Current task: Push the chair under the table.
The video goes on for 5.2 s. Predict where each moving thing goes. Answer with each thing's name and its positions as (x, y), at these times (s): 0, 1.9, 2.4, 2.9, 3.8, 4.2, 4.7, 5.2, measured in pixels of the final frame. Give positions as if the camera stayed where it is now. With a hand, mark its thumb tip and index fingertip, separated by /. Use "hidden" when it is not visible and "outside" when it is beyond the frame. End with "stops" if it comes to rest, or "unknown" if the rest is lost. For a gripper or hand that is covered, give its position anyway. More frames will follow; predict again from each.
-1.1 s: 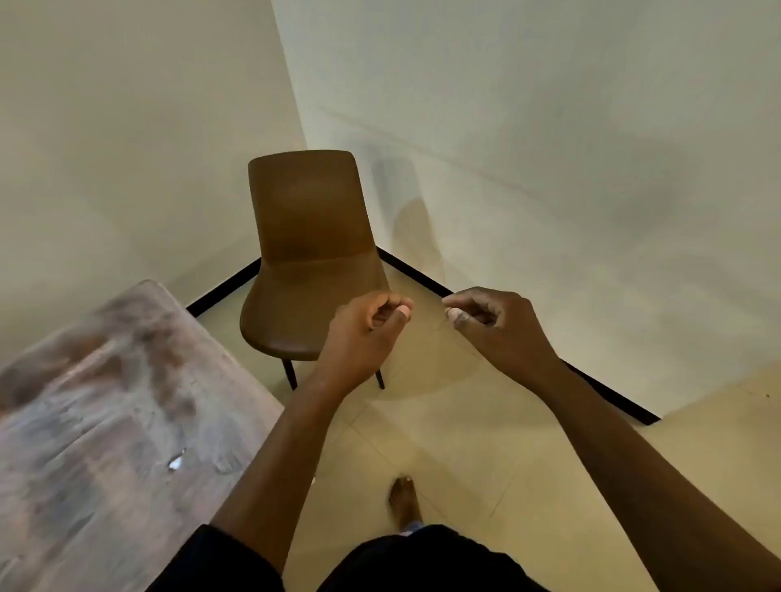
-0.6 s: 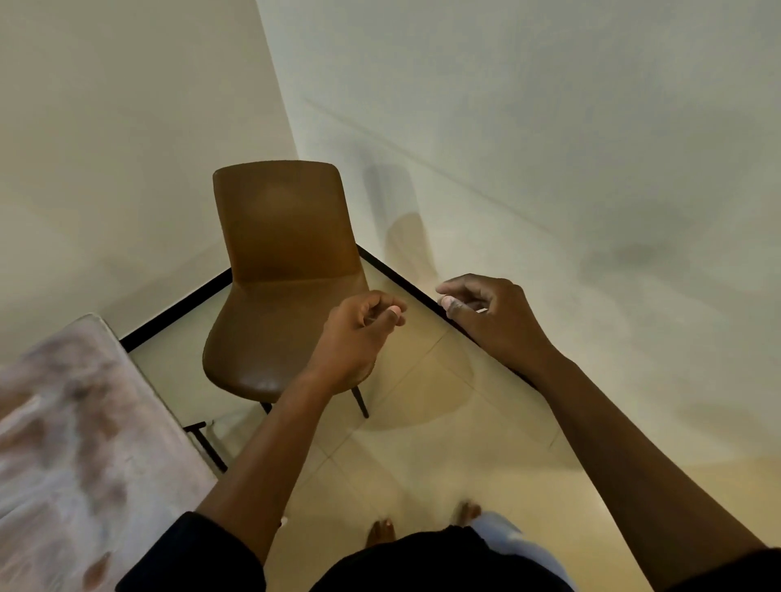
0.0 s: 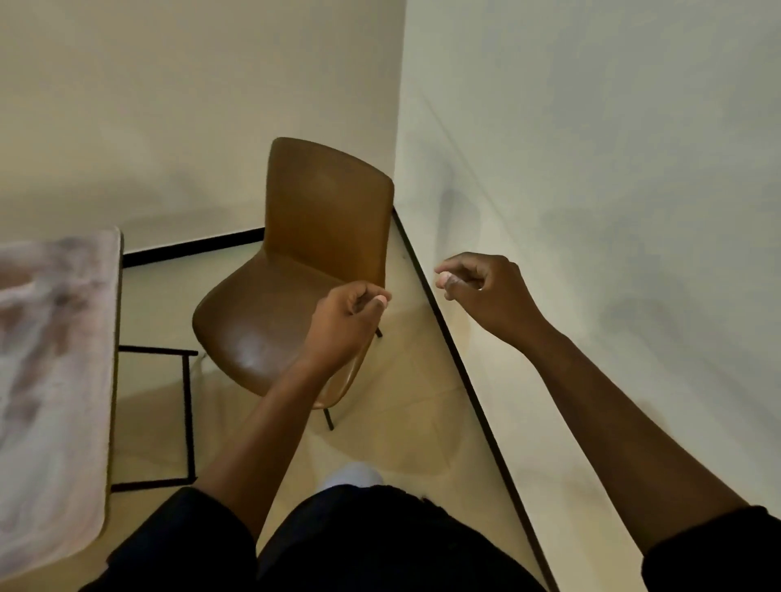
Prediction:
brown chair: (311, 269) (333, 276) (323, 276) (295, 288) (265, 351) (265, 355) (251, 356) (248, 357)
right hand: (444, 277)/(437, 272) (277, 193)/(279, 184) (264, 189)/(267, 181) (257, 197)/(260, 187) (239, 249)/(244, 240) (245, 259)/(251, 252) (282, 261)/(270, 274) (287, 246)/(274, 265)

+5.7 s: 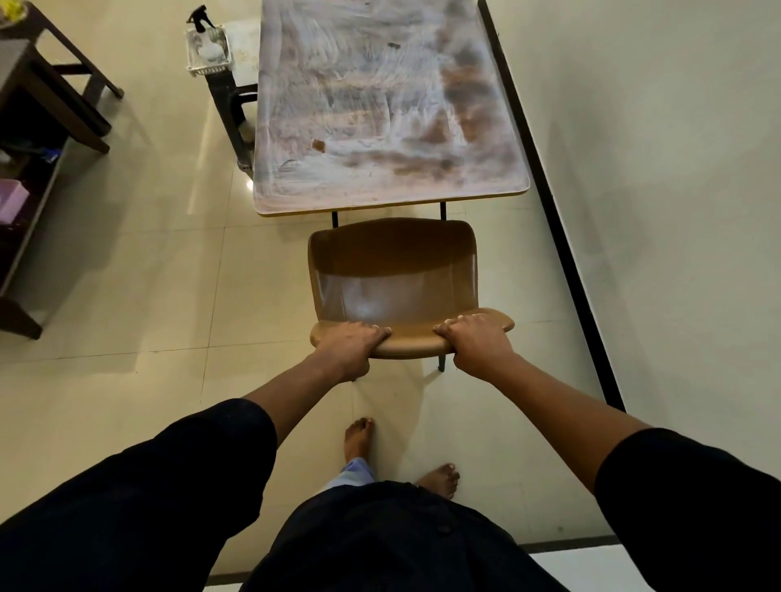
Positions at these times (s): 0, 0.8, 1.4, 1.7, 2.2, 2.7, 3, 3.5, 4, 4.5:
brown chair: (399, 312) (397, 306) (350, 315) (350, 315) (350, 315) (350, 315) (350, 315) hidden hidden hidden
left hand: (363, 346)/(391, 319) (432, 354)/(436, 330) (561, 297)/(569, 289) (598, 247)/(604, 241) (641, 146)/(645, 145) (637, 54)/(643, 50) (612, 14)/(620, 8) outside outside outside
right hand: (458, 345)/(435, 332) (458, 349)/(451, 331) (623, 294)/(612, 288) (668, 255)/(660, 247) (696, 150)/(688, 146) (678, 45)/(669, 45) (654, 4)/(646, 5) outside outside outside

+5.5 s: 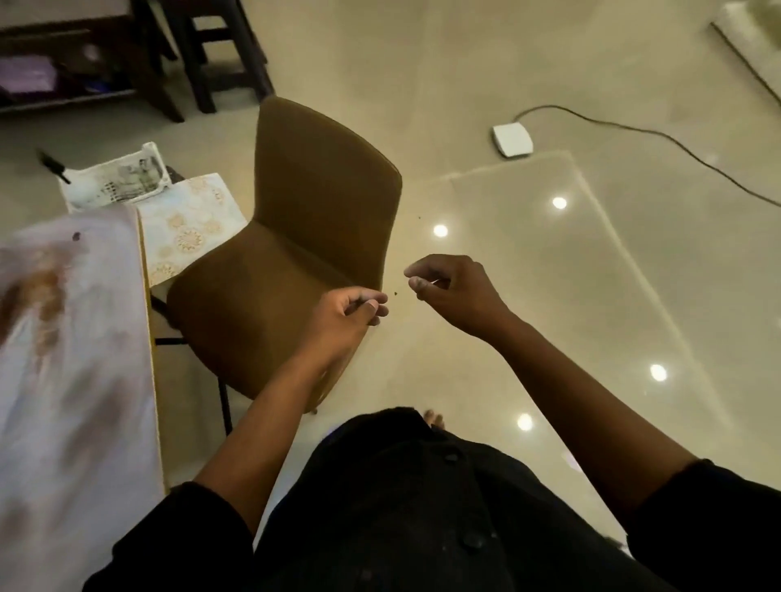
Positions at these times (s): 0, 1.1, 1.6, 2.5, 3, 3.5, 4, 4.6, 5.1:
brown chair: (299, 250) (299, 250) (315, 239) (307, 274) (300, 322) (306, 344) (321, 351) (316, 349) (313, 354)
left hand: (372, 300)/(386, 296) (344, 201)/(347, 212) (347, 214)/(361, 231) (356, 263)/(367, 278) (335, 342)/(340, 362) (329, 384)/(338, 401) (349, 392)/(359, 411) (359, 308)/(361, 330) (391, 306)/(350, 295)
right hand: (414, 280)/(410, 279) (301, 176)/(301, 179) (279, 169)/(263, 169) (271, 181)/(260, 173) (283, 218)/(281, 212) (297, 250)/(297, 242) (317, 257)/(321, 249) (342, 258)/(344, 257) (368, 241)/(351, 261)

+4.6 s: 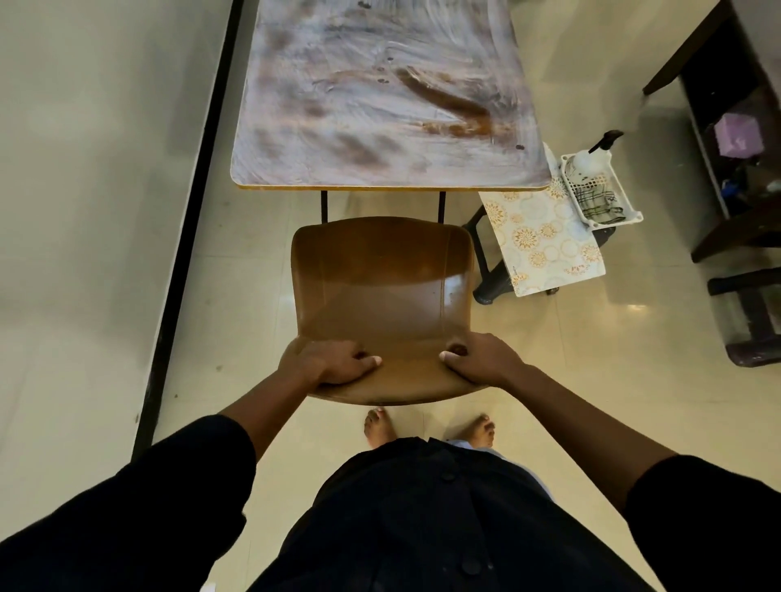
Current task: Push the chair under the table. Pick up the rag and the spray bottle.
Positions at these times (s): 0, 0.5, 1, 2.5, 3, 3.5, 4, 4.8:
brown chair: (387, 327) (387, 325) (394, 312) (399, 312) (341, 315) stops
left hand: (380, 355)/(366, 357) (371, 390)/(397, 350) (379, 369)/(408, 334) (442, 363)/(440, 340) (592, 335)/(595, 329) (737, 307)/(735, 306) outside outside
right hand: (440, 352)/(447, 359) (454, 388)/(435, 362) (462, 372)/(442, 348) (475, 372)/(465, 348) (650, 334)/(640, 326) outside/(778, 311) outside outside

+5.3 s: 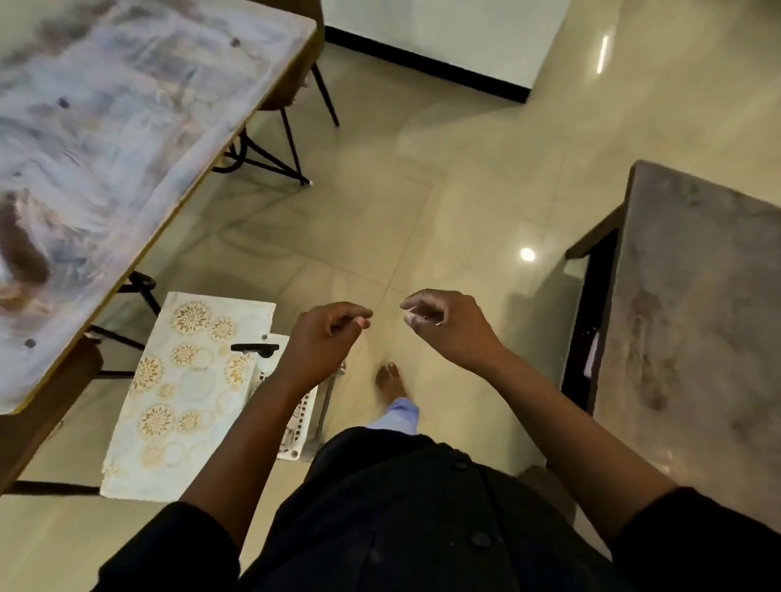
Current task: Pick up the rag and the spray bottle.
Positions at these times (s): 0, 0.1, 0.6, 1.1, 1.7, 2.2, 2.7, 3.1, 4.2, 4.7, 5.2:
checked rag: (261, 418) (261, 418) (261, 418) (261, 418) (261, 418) (261, 418) (269, 413) (265, 409) (274, 418) (243, 414) (235, 403)
left hand: (357, 321)/(370, 315) (351, 292)/(363, 285) (300, 194)/(306, 189) (240, 193)/(238, 181) (225, 335)/(216, 331) (276, 405)/(275, 404) (278, 421)/(270, 431) (267, 422)/(262, 423) (294, 373)/(283, 377) (258, 333)/(247, 369) (242, 343)/(234, 362)
right hand: (410, 318)/(402, 310) (400, 283)/(394, 278) (328, 166)/(319, 166) (244, 147)/(235, 154) (144, 279)/(142, 290) (214, 396)/(222, 402) (259, 407)/(259, 413) (250, 413)/(250, 416) (263, 400)/(269, 406) (230, 413)/(235, 411) (224, 401)/(235, 410)

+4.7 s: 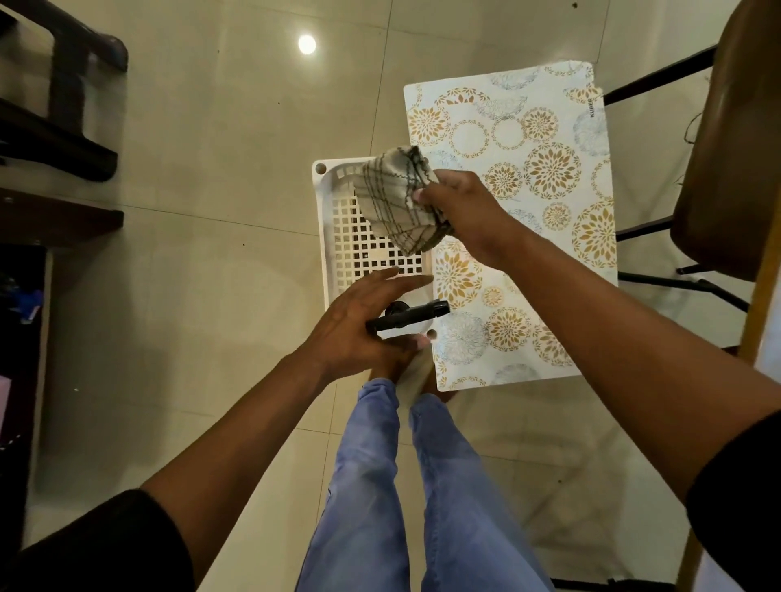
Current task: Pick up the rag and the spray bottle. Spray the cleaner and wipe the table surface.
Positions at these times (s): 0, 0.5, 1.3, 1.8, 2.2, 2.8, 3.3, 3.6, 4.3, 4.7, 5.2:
checked rag: (398, 199) (426, 217) (502, 210) outside outside outside outside outside outside outside outside
white spray bottle with black nozzle: (400, 317) (405, 317) (434, 334) outside outside outside outside outside outside outside outside
left hand: (422, 342)/(422, 276) (443, 317)/(448, 282) (482, 306)/(485, 308) outside outside outside outside outside outside outside outside
right hand: (419, 196)/(411, 201) (438, 213)/(426, 207) (517, 217)/(494, 200) outside outside outside outside outside outside outside outside

